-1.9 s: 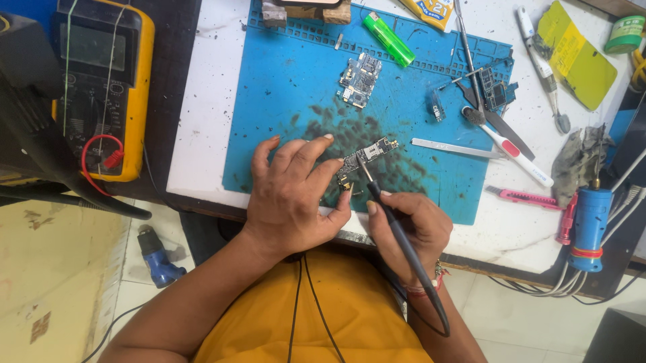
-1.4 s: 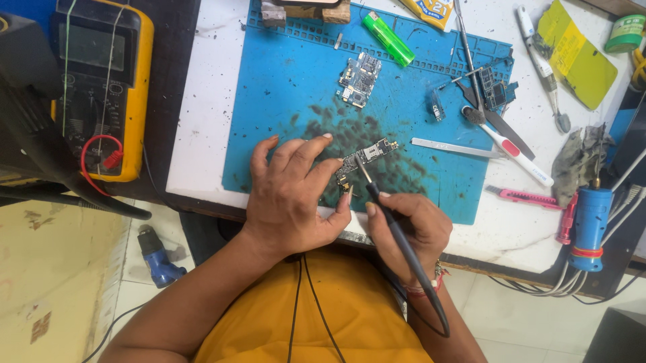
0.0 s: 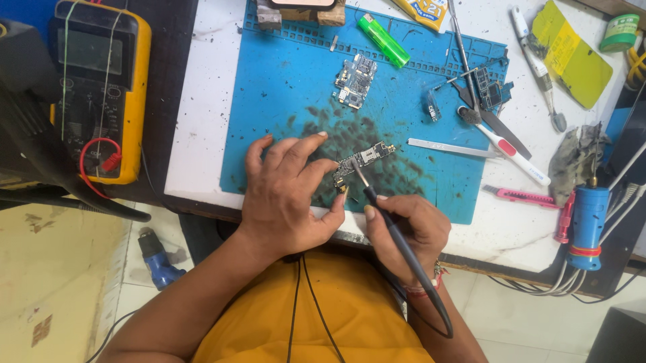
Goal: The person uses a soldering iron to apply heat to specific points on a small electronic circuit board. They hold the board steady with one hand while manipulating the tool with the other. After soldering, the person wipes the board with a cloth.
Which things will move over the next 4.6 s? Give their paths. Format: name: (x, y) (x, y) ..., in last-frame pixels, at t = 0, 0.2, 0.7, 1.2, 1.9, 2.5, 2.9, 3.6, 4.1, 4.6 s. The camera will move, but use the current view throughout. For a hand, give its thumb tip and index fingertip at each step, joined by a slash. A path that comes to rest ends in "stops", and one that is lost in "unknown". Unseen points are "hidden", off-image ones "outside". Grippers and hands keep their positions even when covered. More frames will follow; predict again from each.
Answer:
right hand: (370, 209)/(382, 202) (371, 210)/(383, 204) (382, 204)/(393, 198) (370, 207)/(380, 200) (370, 205)/(382, 196) (366, 207)/(379, 198) (368, 206)/(379, 197) (378, 197)/(389, 188) (369, 195)/(379, 192) (367, 195)/(377, 190)

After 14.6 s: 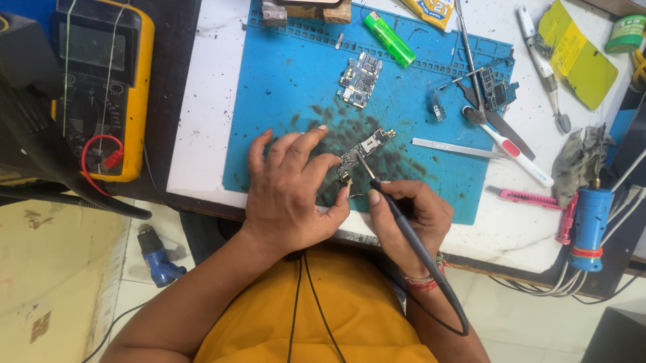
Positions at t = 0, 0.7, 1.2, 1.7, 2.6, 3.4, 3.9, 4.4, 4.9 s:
black soldering iron: (407, 229) (402, 232) (402, 231) (404, 230) (403, 230) (411, 223) (379, 204) (369, 209) (415, 220)
narrow L-shaped circuit board: (362, 149) (363, 149) (364, 149) (363, 149) (362, 149) (363, 150) (357, 145) (336, 166) (349, 162)
left hand: (344, 192)/(332, 163) (344, 193)/(332, 163) (344, 192)/(332, 164) (344, 193)/(331, 163) (344, 193)/(332, 164) (345, 193)/(331, 157) (329, 201)/(339, 183) (322, 185)/(326, 171) (337, 182)/(336, 159)
right hand: (375, 193)/(385, 187) (371, 195)/(381, 189) (371, 195)/(381, 190) (371, 193)/(381, 187) (371, 192)/(381, 185) (385, 184)/(396, 166) (352, 174)/(374, 142) (359, 183)/(357, 162) (396, 195)/(414, 169)

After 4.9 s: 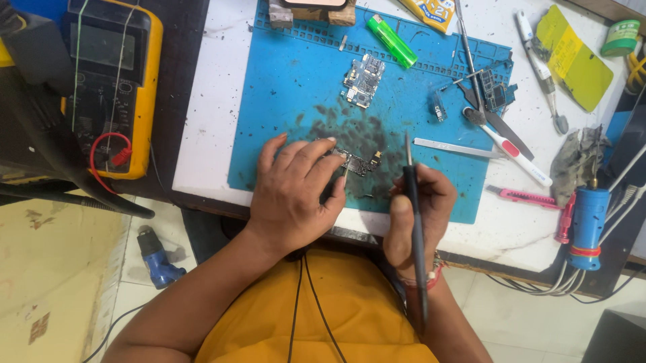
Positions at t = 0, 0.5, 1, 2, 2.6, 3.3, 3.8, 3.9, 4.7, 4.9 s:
black soldering iron: (416, 218) (413, 233) (410, 231) stops
narrow L-shaped circuit board: (351, 161) (352, 150) stops
right hand: (398, 194)/(415, 168) (380, 201)/(388, 193) (378, 197)/(386, 189) stops

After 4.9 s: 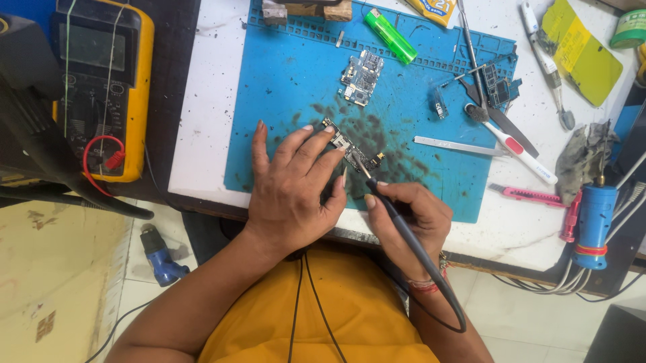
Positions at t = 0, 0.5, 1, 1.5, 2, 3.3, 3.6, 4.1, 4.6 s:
left hand: (340, 180)/(338, 152) (340, 180)/(340, 149) (339, 168)/(341, 138) (339, 178)/(336, 152) stops
right hand: (372, 197)/(381, 188) (386, 199)/(392, 187) (386, 198)/(394, 188) (373, 196)/(383, 188) (371, 195)/(382, 186) stops

